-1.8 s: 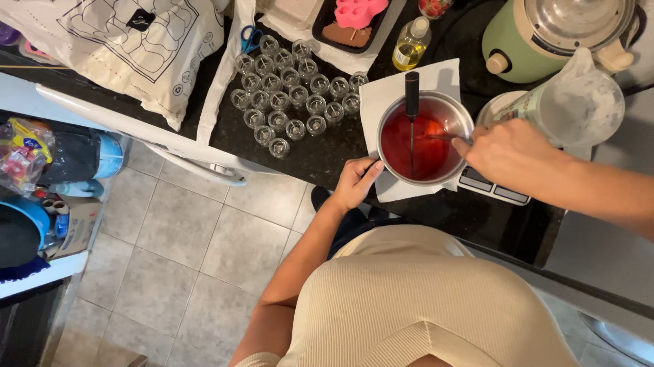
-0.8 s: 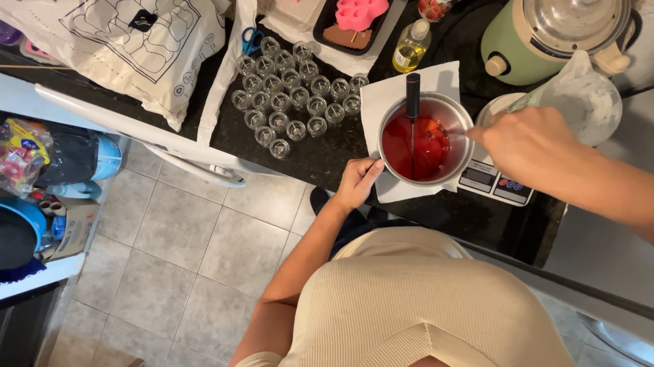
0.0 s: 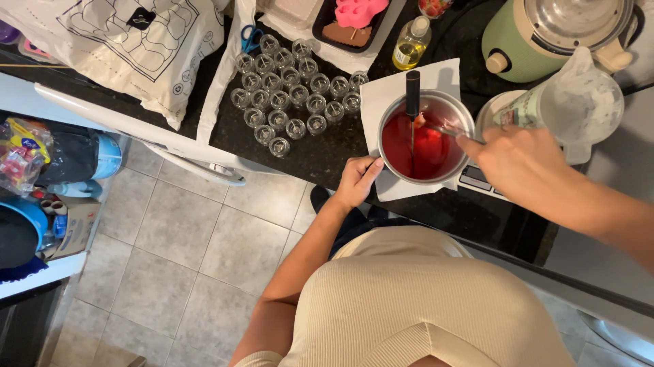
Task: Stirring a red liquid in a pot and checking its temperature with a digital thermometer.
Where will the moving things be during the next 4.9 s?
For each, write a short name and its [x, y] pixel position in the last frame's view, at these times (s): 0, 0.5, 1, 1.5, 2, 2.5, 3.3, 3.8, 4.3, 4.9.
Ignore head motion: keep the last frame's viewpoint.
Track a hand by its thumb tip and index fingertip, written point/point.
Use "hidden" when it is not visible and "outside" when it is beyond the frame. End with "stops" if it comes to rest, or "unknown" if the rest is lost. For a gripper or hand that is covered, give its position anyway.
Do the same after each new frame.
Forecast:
metal stirring knife: [454, 133] [442, 136] [452, 136] [452, 127] [443, 135] [449, 136] [457, 143] [460, 138] [457, 148] [441, 132]
right hand: [497, 150]/[463, 135] [487, 155]/[451, 137] [489, 152]/[459, 137] [467, 136]/[476, 147] [486, 147]/[449, 133] [490, 150]/[459, 138] [500, 157]/[465, 139] [493, 156]/[476, 146] [500, 163]/[470, 153] [479, 145]/[448, 133]

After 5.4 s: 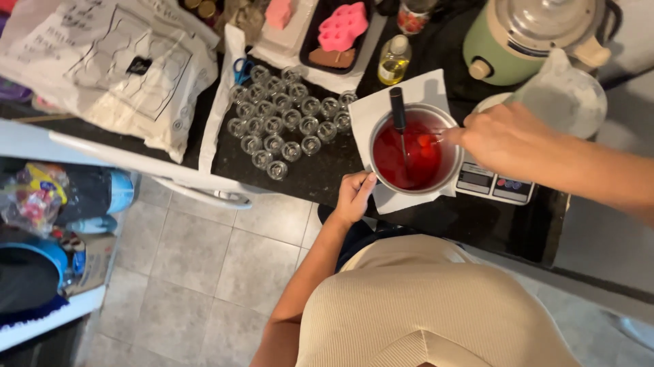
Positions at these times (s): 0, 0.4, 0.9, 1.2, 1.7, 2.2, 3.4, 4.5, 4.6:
black digital probe thermometer: [400, 122] [400, 122] [400, 122] [400, 122] [400, 122] [400, 122] [386, 121] [388, 134] [383, 130]
metal stirring knife: [443, 136] [448, 137] [448, 141] [446, 134] [445, 141] [443, 135] [447, 170] [461, 159] [457, 164]
left hand: [374, 175]/[360, 192] [371, 173]/[363, 195] [371, 174]/[365, 196] [371, 173]/[365, 196] [372, 173]/[365, 195] [372, 173]/[365, 196] [390, 99]/[391, 74] [387, 118]/[382, 94] [382, 113]/[378, 92]
right hand: [490, 139]/[451, 133] [474, 151]/[468, 153] [465, 151]/[471, 155] [468, 151]/[465, 151] [466, 153]/[464, 154] [464, 145]/[466, 149] [449, 168]/[452, 166] [460, 161]/[461, 159] [457, 169]/[459, 168]

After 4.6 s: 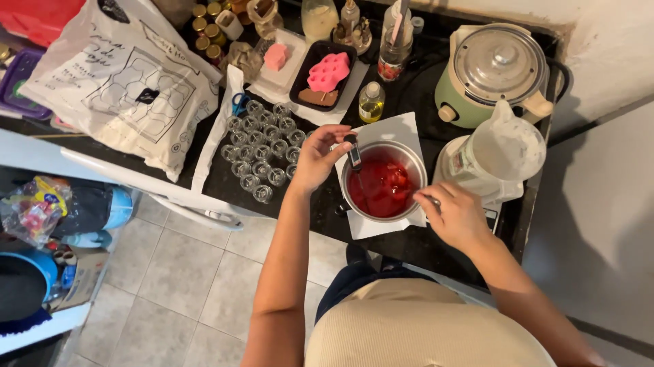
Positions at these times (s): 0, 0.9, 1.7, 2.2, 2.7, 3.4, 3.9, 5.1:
black digital probe thermometer: [355, 160] [358, 145] [358, 145] [355, 142] [354, 146] stops
metal stirring knife: [417, 194] [407, 196] [407, 192] [418, 166] [412, 164] [410, 158] [416, 167] [394, 155]
left hand: [351, 146]/[348, 127] [361, 126]/[365, 113] [362, 125]/[367, 111] [356, 124]/[359, 111] [354, 128]/[356, 116] [351, 131]/[355, 119] [359, 128]/[367, 118] [357, 130]/[363, 115]
right hand: [416, 198]/[419, 197] [412, 192]/[419, 192] [411, 194]/[414, 191] [425, 171]/[430, 169] [421, 166]/[428, 169] [427, 149]/[424, 156] [437, 161]/[434, 169] [401, 146]/[401, 154]

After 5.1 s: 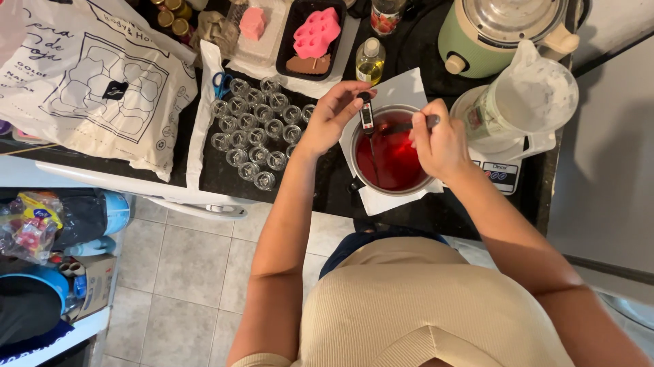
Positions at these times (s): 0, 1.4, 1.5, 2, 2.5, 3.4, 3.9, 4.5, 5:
metal stirring knife: [411, 125] [394, 126] [395, 126] [421, 160] [423, 150] [406, 125] [420, 133] [407, 119] [394, 129]
right hand: [418, 114]/[419, 122] [395, 118]/[399, 123] [397, 118]/[399, 123] [433, 143]/[433, 151] [439, 137]/[439, 146] [411, 112]/[413, 121] [438, 122]/[436, 129] [422, 109]/[420, 117] [399, 116]/[400, 125]

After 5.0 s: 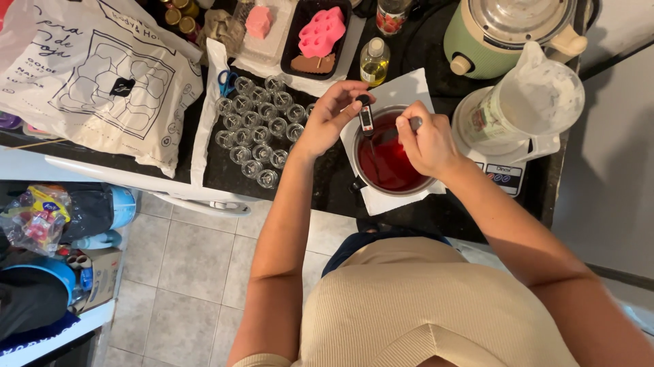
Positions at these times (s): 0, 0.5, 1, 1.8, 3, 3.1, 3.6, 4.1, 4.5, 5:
metal stirring knife: [396, 131] [399, 121] [416, 128] [419, 126] [406, 156] [408, 143] [412, 125] [417, 116] [418, 171] [415, 161]
left hand: [361, 104]/[367, 84] [368, 105]/[372, 84] [357, 106]/[361, 85] [359, 106]/[363, 85] [361, 106]/[365, 87] [363, 107]/[368, 87] [369, 107]/[374, 87] [363, 107]/[366, 85] [354, 109]/[358, 87] [349, 106]/[353, 85]
right hand: [402, 117]/[402, 126] [410, 106]/[409, 113] [425, 114]/[426, 120] [437, 119]/[434, 124] [406, 166]/[405, 160] [409, 150]/[410, 144] [419, 122]/[417, 118] [413, 111]/[428, 112] [416, 173]/[415, 171] [410, 162]/[412, 163]

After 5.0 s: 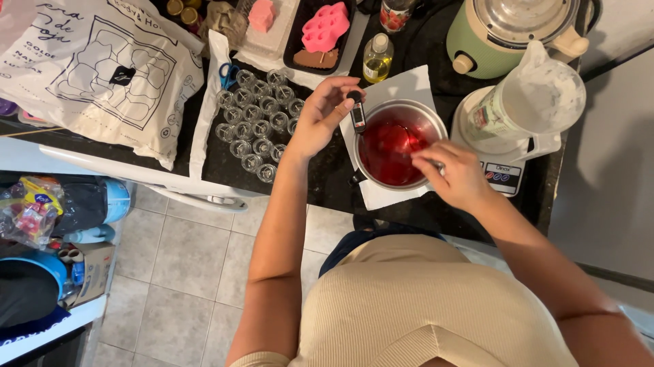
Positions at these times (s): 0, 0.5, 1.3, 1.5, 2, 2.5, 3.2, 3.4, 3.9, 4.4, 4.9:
black digital probe thermometer: [359, 119] [360, 118] [365, 121] [373, 121] [427, 137] [410, 178] [417, 167] [407, 178] [421, 166] [441, 140] [425, 167]
metal stirring knife: [417, 158] [431, 140] [428, 152] [415, 174] [421, 156] [403, 175] [409, 161] [396, 177] [412, 162] [429, 139] [412, 170]
left hand: [353, 101]/[358, 79] [354, 99]/[359, 78] [362, 101]/[366, 79] [374, 102]/[380, 82] [386, 124]/[392, 99] [328, 171]/[329, 170] [332, 171]/[331, 171] stops
right hand: [412, 159]/[413, 159] [435, 143]/[439, 140] [425, 155]/[427, 153] [415, 172]/[417, 172] [428, 139]/[431, 130] [406, 184]/[407, 167] [413, 176]/[415, 162] [404, 188]/[406, 172] [418, 175]/[421, 162] [437, 146]/[443, 133] [422, 175]/[425, 163]

